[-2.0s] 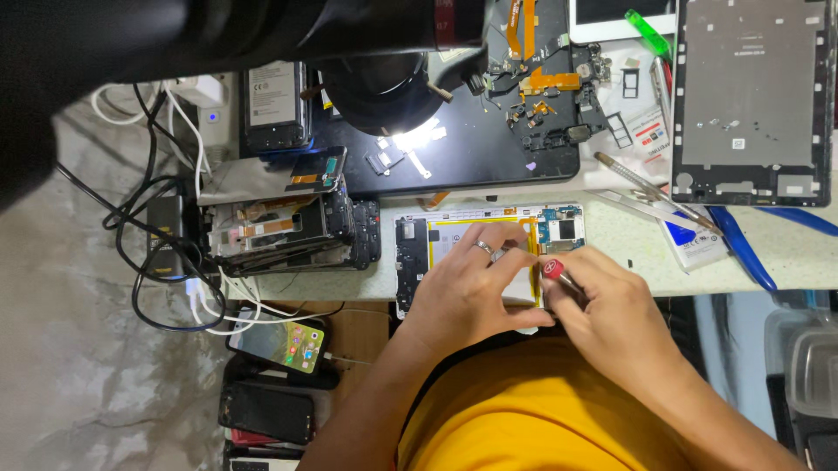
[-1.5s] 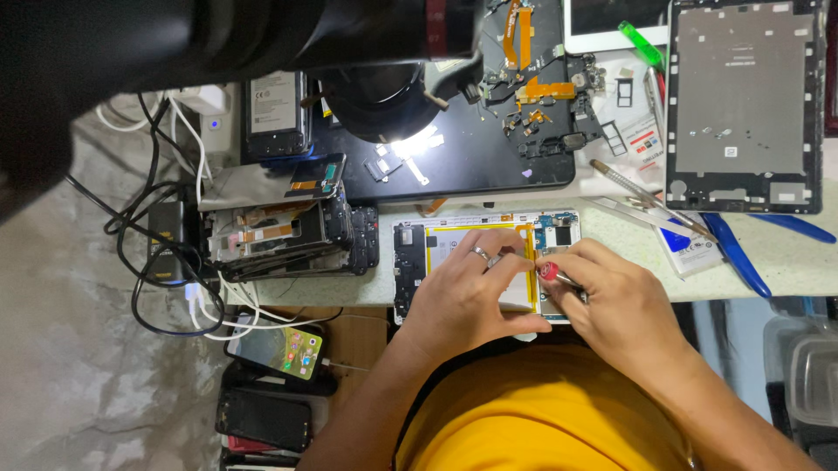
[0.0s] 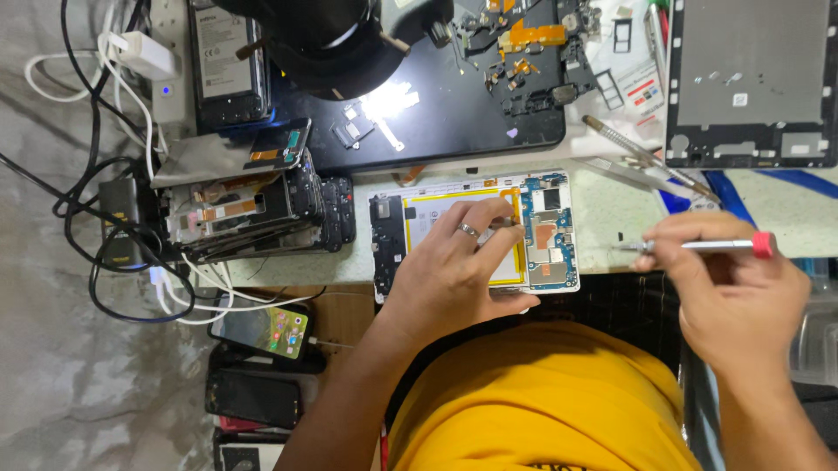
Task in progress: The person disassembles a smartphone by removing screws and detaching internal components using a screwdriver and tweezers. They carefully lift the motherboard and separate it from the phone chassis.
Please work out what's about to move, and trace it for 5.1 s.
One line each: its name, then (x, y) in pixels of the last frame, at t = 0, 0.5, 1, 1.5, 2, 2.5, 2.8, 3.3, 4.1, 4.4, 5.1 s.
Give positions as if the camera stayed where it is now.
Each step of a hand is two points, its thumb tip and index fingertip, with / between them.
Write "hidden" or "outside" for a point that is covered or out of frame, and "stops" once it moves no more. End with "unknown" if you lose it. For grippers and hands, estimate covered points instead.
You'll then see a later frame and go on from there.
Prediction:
red-capped precision screwdriver: (697, 246) (615, 268) (613, 196) (609, 176) (609, 187) (630, 209) (630, 209) (630, 209) (647, 230) (621, 191) (625, 192)
metal tweezers: (642, 179) (642, 179) (642, 179) hidden hidden hidden (631, 188) (677, 207) (653, 229) (645, 212) (762, 319)
left hand: (527, 299)/(516, 234) (535, 292)/(512, 211) stops
right hand: (666, 240)/(665, 243) (619, 279)/(665, 240) (621, 227)/(627, 216) (614, 206)/(614, 186) (637, 198)/(624, 175) (631, 207)/(630, 184) (656, 216)/(656, 194) (715, 239)/(709, 211) (660, 243)/(662, 222) (640, 226)/(652, 198) (698, 298)/(689, 274)

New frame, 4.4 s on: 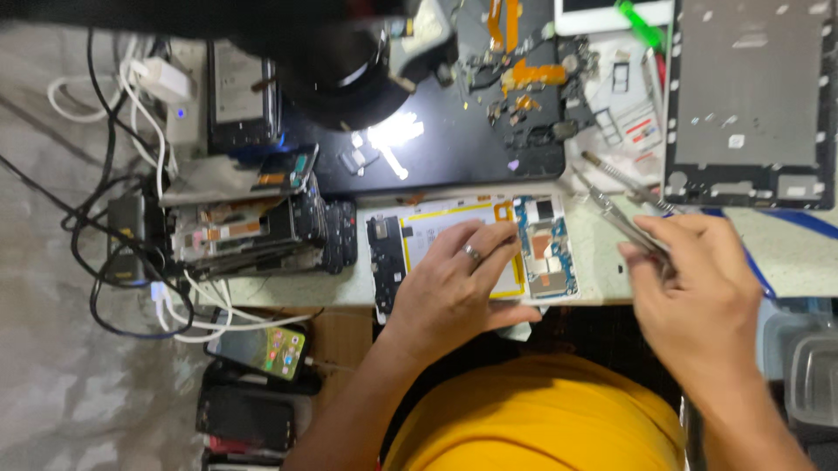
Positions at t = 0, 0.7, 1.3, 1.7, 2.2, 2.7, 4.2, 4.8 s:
metal tweezers: (644, 239) (761, 348) (715, 299) (654, 320) (650, 341) (655, 333) (593, 385) (596, 347)
left hand: (535, 317)/(514, 241) (538, 317)/(515, 241) (539, 316)/(516, 241) (533, 311)/(516, 242) (536, 315)/(515, 241) (536, 311)/(517, 242) (532, 314)/(543, 245) (533, 314)/(539, 246)
right hand: (639, 253)/(651, 226) (697, 326)/(688, 301) (634, 285)/(629, 278) (573, 317)/(572, 298) (571, 317)/(573, 305) (571, 315)/(573, 306) (550, 333)/(560, 318) (560, 320)/(564, 307)

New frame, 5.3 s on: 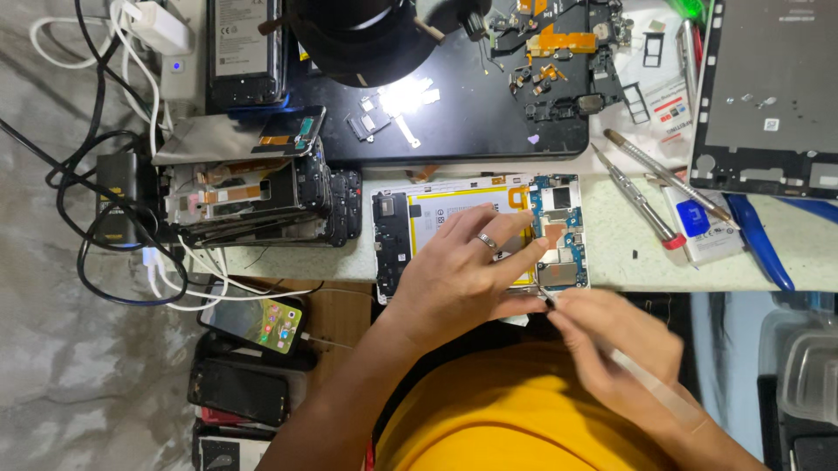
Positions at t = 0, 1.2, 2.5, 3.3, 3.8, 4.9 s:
metal tweezers: (622, 361) (671, 358) (682, 305) (612, 249) (613, 245) (576, 199)
opened white tablet chassis with battery and motherboard: (479, 237) (483, 238) (482, 239) (483, 237) (481, 238) (475, 256)
left hand: (538, 309)/(551, 237) (538, 297)/(557, 236) (534, 304)/(552, 236) (535, 303)/(545, 241) (534, 307)/(550, 239) (519, 322)/(538, 260)
right hand: (561, 316)/(569, 300) (619, 305)/(624, 287) (642, 274)/(647, 257) (556, 222)/(565, 205) (555, 223)/(562, 199) (551, 203)/(555, 186)

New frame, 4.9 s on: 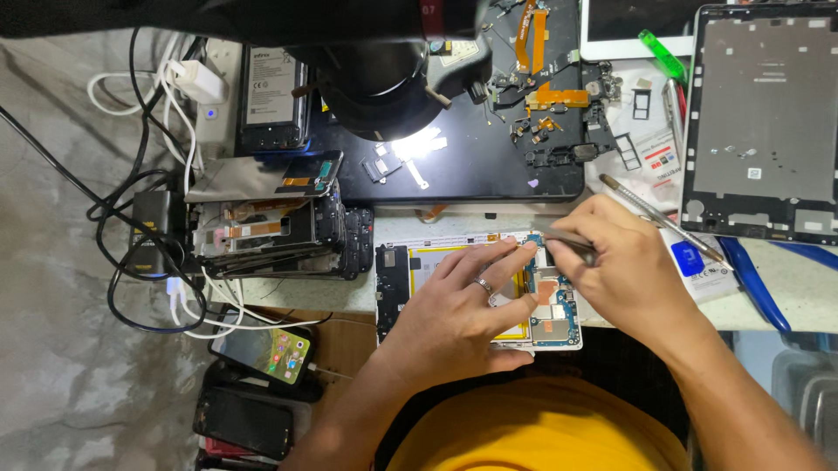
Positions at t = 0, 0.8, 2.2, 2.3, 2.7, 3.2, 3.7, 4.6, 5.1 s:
metal tweezers: (574, 243) (562, 223) (561, 246) (563, 246) (579, 241) (559, 254) (716, 266) (646, 294) (613, 233)
left hand: (520, 359)/(538, 301) (520, 359)/(530, 306) (521, 359)/(527, 309) (521, 359)/(527, 309) (523, 360)/(537, 302) (522, 360)/(534, 309) (524, 365)/(538, 305) (549, 250)/(550, 243) (541, 228)/(541, 224)
right hand: (551, 246)/(554, 231) (552, 242)/(555, 230) (561, 250)/(557, 230) (565, 251)/(560, 229) (570, 254)/(569, 231) (575, 250)/(568, 233) (654, 253)/(621, 256) (602, 275)/(602, 259) (591, 245)/(592, 228)

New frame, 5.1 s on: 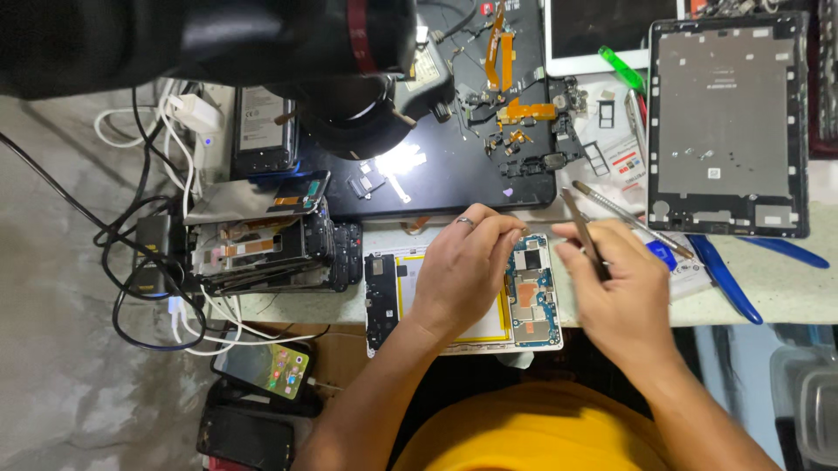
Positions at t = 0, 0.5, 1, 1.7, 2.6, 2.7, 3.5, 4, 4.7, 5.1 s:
metal tweezers: (585, 235) (562, 226) (572, 224) (574, 132) (608, 292) (608, 292) (571, 291) (558, 273) (568, 281) (565, 284)
left hand: (517, 233)/(517, 230) (520, 239)/(516, 236) (526, 245)/(518, 240) (500, 240)/(496, 233) (551, 416)/(543, 406) (555, 425)/(548, 413) (547, 382)/(534, 357) (545, 360)/(531, 313) stops
right hand: (566, 248)/(566, 231) (543, 240)/(542, 225) (544, 239)/(542, 233) (555, 153)/(558, 139) (582, 301)/(589, 293) (583, 302)/(589, 293) (560, 310)/(560, 288) (552, 299)/(554, 286) (562, 296)/(559, 287) (559, 298)/(555, 282)

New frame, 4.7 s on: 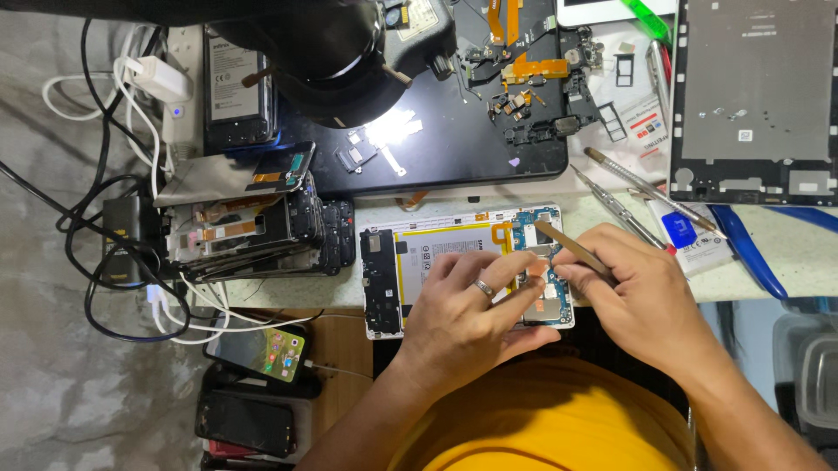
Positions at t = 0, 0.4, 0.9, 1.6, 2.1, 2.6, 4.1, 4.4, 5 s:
metal tweezers: (575, 251) (573, 255) (568, 266) (574, 265) (566, 263) (579, 260) (576, 266) (583, 260) (572, 272)
left hand: (548, 335)/(538, 281) (548, 336)/(535, 284) (551, 335)/(535, 284) (551, 334)/(534, 288) (551, 337)/(534, 291) (535, 285)/(533, 266) (524, 271)/(530, 260) stops
right hand: (569, 268)/(565, 257) (566, 270)/(562, 253) (563, 274)/(558, 248) (561, 276)/(567, 259) (561, 275)/(568, 268) (561, 276)/(560, 260) (552, 276)/(552, 262) (553, 273)/(555, 263) (551, 279)/(547, 262)

